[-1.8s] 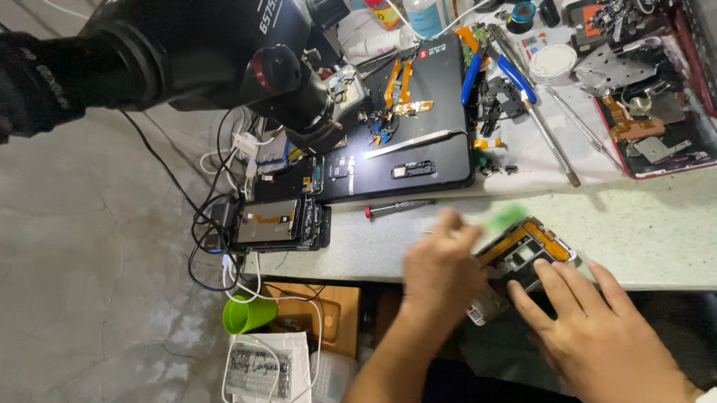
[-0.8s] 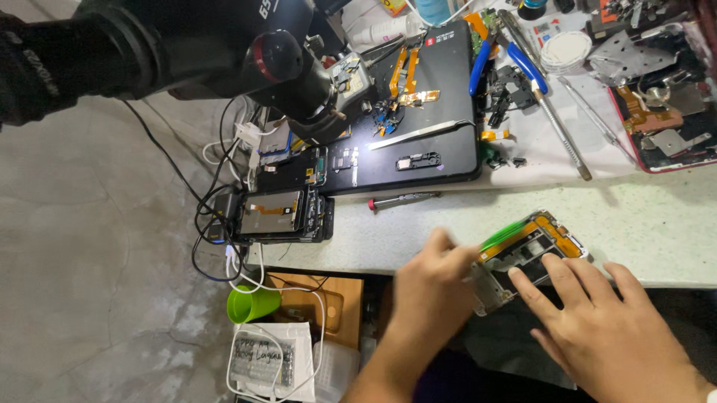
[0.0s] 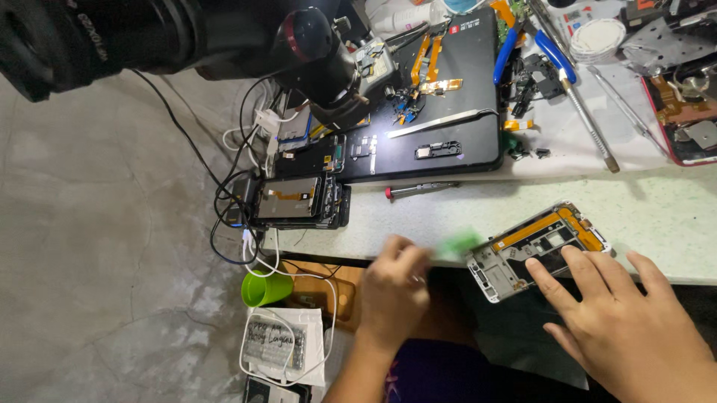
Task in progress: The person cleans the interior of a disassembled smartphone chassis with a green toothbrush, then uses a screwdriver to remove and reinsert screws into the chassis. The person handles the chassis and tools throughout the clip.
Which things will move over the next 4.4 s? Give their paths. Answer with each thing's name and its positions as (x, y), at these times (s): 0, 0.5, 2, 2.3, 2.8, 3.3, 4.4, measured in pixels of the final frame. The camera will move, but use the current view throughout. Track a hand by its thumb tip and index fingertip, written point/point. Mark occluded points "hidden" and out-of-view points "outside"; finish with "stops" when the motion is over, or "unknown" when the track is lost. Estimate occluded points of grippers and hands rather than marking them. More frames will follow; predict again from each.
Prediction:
green toothbrush: (439, 253) (465, 260) (425, 228) (473, 270) (480, 276) (489, 274) (489, 277)
smartphone chassis with orange flex cable: (536, 251) (533, 251) (533, 253) (547, 248) (567, 254) (563, 257) (564, 249)
left hand: (420, 264)/(430, 254) (447, 263)/(450, 266) (414, 247)/(417, 236) (454, 280)/(459, 273) (509, 278)/(505, 265) (527, 273)/(525, 269) (501, 286)/(484, 264)
right hand: (552, 326)/(530, 257) (554, 323)/(529, 257) (554, 326)/(532, 262) (540, 330)/(563, 253) (556, 319)/(590, 261) (555, 319)/(584, 260) (593, 315)/(560, 272)

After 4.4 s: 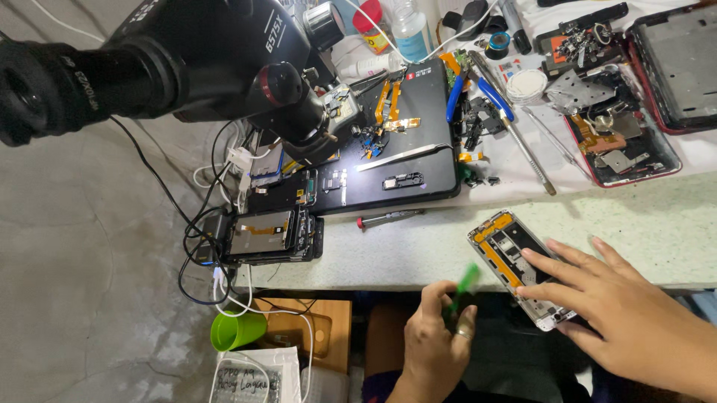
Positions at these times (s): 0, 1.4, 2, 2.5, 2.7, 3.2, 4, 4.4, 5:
green toothbrush: (458, 299) (417, 275) (424, 289) (387, 317) (415, 292) (412, 309) (371, 258) (357, 231) (357, 231)
smartphone chassis with orange flex cable: (522, 269) (535, 259) (535, 262) (538, 262) (537, 266) (535, 263) (525, 265) (531, 261) (531, 261)
left hand: (470, 307)/(453, 287) (431, 287)/(420, 254) (443, 325)/(444, 299) (406, 344)/(418, 324) (439, 310)/(451, 296) (435, 322)/(444, 306) (390, 253)/(396, 239) (360, 243)/(373, 227) (388, 207)/(381, 213)
right hand: (553, 328)/(520, 290) (537, 305)/(520, 254) (520, 306)/(501, 276) (536, 300)/(503, 277) (538, 305)/(505, 281) (538, 303)/(503, 278) (504, 311)/(480, 284) outside (452, 398)/(449, 392)

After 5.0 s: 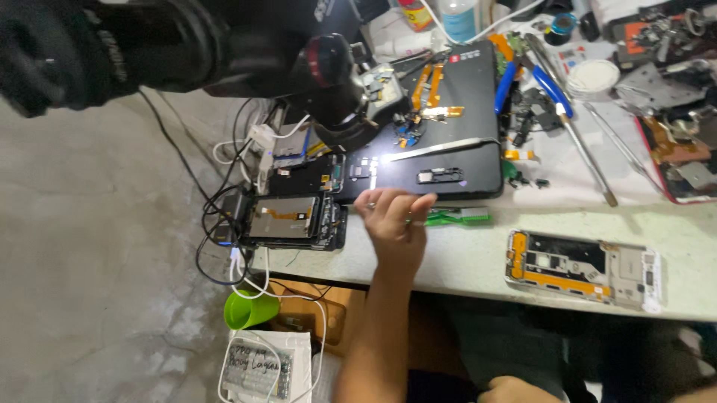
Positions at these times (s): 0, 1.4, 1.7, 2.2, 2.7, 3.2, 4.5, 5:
small black speaker module: (440, 176) (551, 254) (559, 264) (488, 241) (511, 251) (516, 256) (517, 262) (513, 267)
left hand: (432, 198)/(424, 204) (534, 264)/(528, 243) (557, 285)/(547, 247) (481, 243)/(478, 216) (503, 246)/(507, 224) (510, 252)/(515, 229) (520, 255)/(516, 233) (497, 196)/(494, 233)
right hand: (479, 401)/(476, 395) (589, 272)/(574, 278) (587, 296)/(577, 296) (575, 302)/(582, 275) (551, 299)/(545, 263) (555, 299)/(546, 260) (564, 306)/(528, 271) (553, 302)/(522, 272)

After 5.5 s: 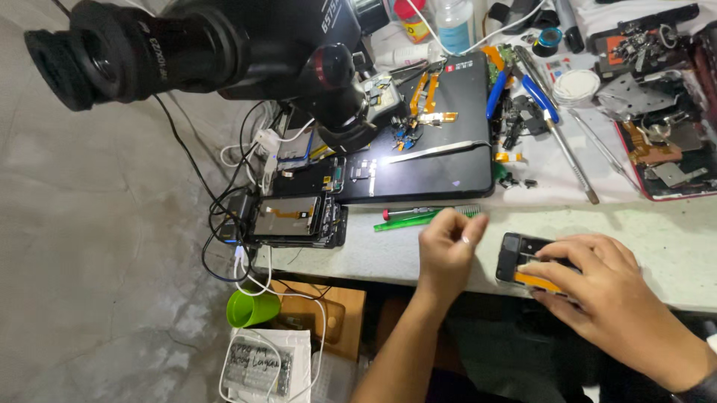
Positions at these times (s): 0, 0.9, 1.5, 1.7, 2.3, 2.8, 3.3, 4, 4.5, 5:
smartphone chassis with orange flex cable: (563, 266) (567, 300) (554, 260) (566, 266) (583, 264) (590, 263) stops
small black speaker module: (509, 256) (541, 264) (529, 229) (528, 244) (524, 257) (529, 261) stops
red-capped precision screwdriver: (416, 212) (416, 212) (416, 212) (416, 212) (416, 212) (416, 212) (422, 214) (418, 212) (398, 205) (449, 205)
left hand: (488, 217)/(480, 235) (544, 275)/(534, 276) (524, 241)/(521, 247) (536, 262)/(514, 264) (517, 274)/(517, 264) (429, 223)/(421, 221) (410, 216)/(409, 211) (403, 223)/(402, 215) (401, 223)/(390, 213) (437, 218)/(437, 205)
right hand: (542, 299)/(531, 269) (568, 261)/(560, 258) (541, 293)/(545, 234) (549, 300)/(546, 246) (552, 301)/(538, 256) (529, 333)/(525, 309) (468, 377)/(476, 362) (481, 241)/(460, 222) (479, 226)/(463, 211) (521, 210)/(519, 162)

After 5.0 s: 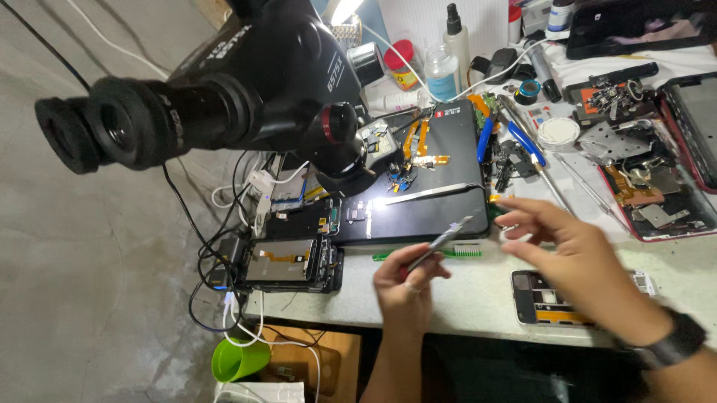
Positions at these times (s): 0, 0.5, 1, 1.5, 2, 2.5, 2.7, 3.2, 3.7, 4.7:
red-capped precision screwdriver: (437, 245) (489, 268) (495, 269) (496, 270) (491, 265) (482, 267) (472, 265) (457, 276) (470, 300) (508, 323)
left hand: (427, 259)/(425, 246) (481, 265)/(482, 263) (485, 263)/(485, 265) (488, 269)/(488, 265) (483, 261)/(475, 239) (490, 271)/(447, 235) (480, 269)/(438, 236) (473, 285)/(407, 257) (489, 310)/(418, 293) (525, 322)/(488, 315)
right hand: (508, 251)/(502, 203) (569, 278)/(564, 269) (562, 275)/(558, 262) (560, 280)/(561, 275) (546, 291)/(548, 281) (531, 299)/(540, 290) (526, 296)/(531, 295) (554, 273)/(541, 278) (544, 297)/(541, 294) (543, 305)/(540, 299)

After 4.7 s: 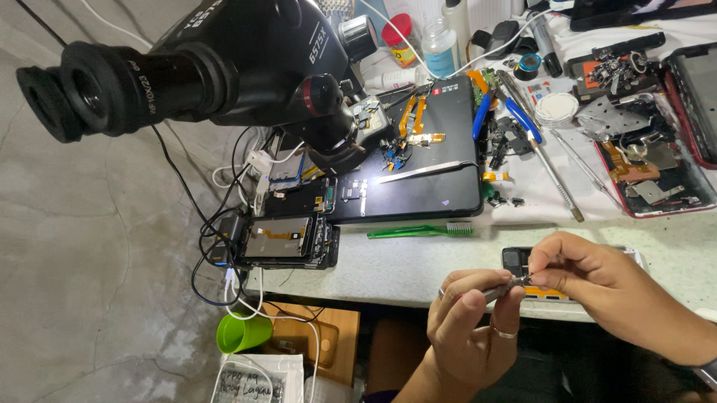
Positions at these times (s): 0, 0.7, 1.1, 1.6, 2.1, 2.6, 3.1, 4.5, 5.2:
smartphone chassis with orange flex cable: (569, 275) (569, 275) (569, 275) (569, 275) (569, 275) (569, 275) (573, 274) (575, 277) (586, 270)
small black speaker module: (511, 265) (511, 265) (511, 265) (511, 265) (511, 265) (511, 265) (512, 273) (520, 265) (530, 253)
red-capped precision screwdriver: (496, 292) (506, 294) (504, 294) (499, 287) (496, 279) (493, 273) (489, 258) (514, 238) (522, 229)
left hand: (514, 292)/(471, 280) (526, 293)/(505, 298) (527, 295)/(503, 299) (517, 289)/(473, 274) (513, 288)/(465, 264) (506, 282)/(464, 260) (499, 263)/(481, 240) (520, 236)/(515, 213) (520, 230)/(527, 205)
right hand: (541, 279)/(538, 274) (543, 277)/(541, 277) (539, 275)/(543, 274) (539, 281)/(544, 271) (536, 278)/(539, 270) (535, 277)/(537, 246) (548, 318)/(522, 279) (531, 332)/(515, 281) (537, 325)/(526, 262)

